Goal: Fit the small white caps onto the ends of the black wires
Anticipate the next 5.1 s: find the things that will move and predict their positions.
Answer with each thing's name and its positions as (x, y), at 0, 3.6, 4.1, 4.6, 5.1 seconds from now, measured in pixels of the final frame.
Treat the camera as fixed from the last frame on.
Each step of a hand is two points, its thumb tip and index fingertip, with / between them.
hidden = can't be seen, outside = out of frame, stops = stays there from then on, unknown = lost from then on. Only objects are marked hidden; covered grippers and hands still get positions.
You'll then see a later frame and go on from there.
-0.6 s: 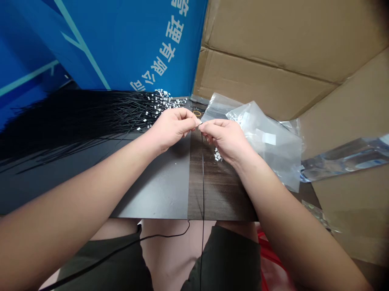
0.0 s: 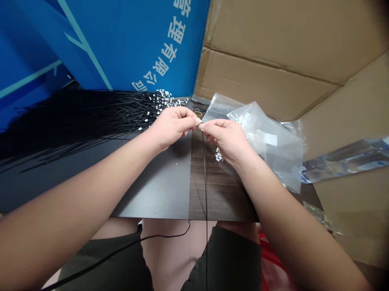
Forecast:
thin black wire: (206, 206) hidden hidden hidden (182, 216)
small white cap: (200, 122) (194, 121) (194, 121) (195, 124) (188, 115)
left hand: (199, 124)/(195, 127) (195, 119)/(191, 124) (196, 119)/(191, 124) (194, 123)/(189, 127) (191, 117)/(185, 121)

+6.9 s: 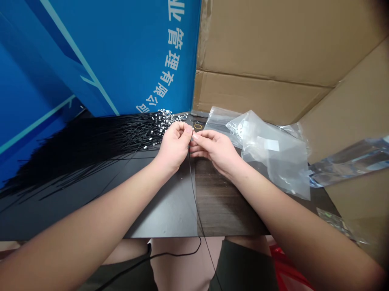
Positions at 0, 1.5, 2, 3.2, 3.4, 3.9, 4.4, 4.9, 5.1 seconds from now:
thin black wire: (197, 209) (207, 214) (208, 215) (208, 215) (208, 215) (218, 214) (221, 210) (223, 207) (224, 207)
left hand: (194, 127)/(189, 132) (193, 133)/(191, 135) (193, 134)/(190, 136) (195, 134)/(191, 135) (195, 134)/(193, 135) (198, 132)/(196, 135) stops
right hand: (191, 135)/(194, 139) (195, 142)/(195, 144) (194, 140)/(195, 142) (195, 140)/(195, 142) (196, 140)/(196, 142) (196, 138)/(197, 141) (197, 135)/(199, 141) stops

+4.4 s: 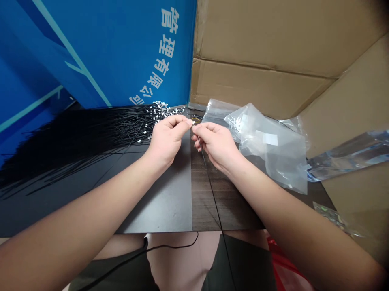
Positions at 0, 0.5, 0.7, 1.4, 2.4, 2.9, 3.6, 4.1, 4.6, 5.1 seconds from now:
thin black wire: (216, 205) (218, 202) (219, 202) (218, 200) (221, 202) (221, 203) (228, 198) (229, 196) (229, 197) (231, 200)
right hand: (192, 128)/(194, 134) (193, 126)/(195, 131) (193, 126)/(195, 131) (196, 122)/(198, 125) (196, 126)/(198, 130) (194, 130)/(196, 133) stops

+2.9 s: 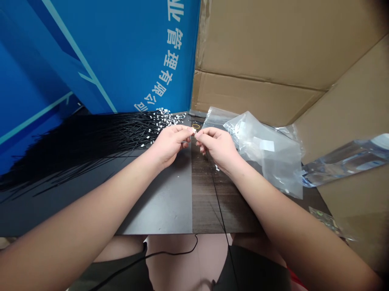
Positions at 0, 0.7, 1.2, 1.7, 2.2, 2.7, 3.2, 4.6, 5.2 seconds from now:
thin black wire: (220, 206) (227, 201) (227, 199) (228, 200) (230, 203) (228, 201) (236, 200) (227, 203) (224, 204)

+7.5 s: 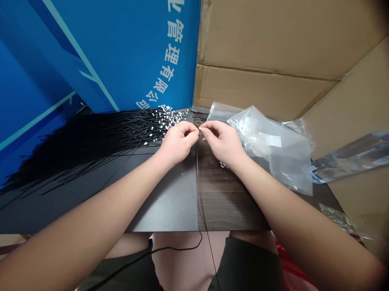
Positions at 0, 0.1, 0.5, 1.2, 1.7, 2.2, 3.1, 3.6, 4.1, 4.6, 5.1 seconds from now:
thin black wire: (202, 208) (199, 208) (191, 208) (189, 208) (181, 205) (179, 205) (176, 206) (176, 206) (171, 204) stops

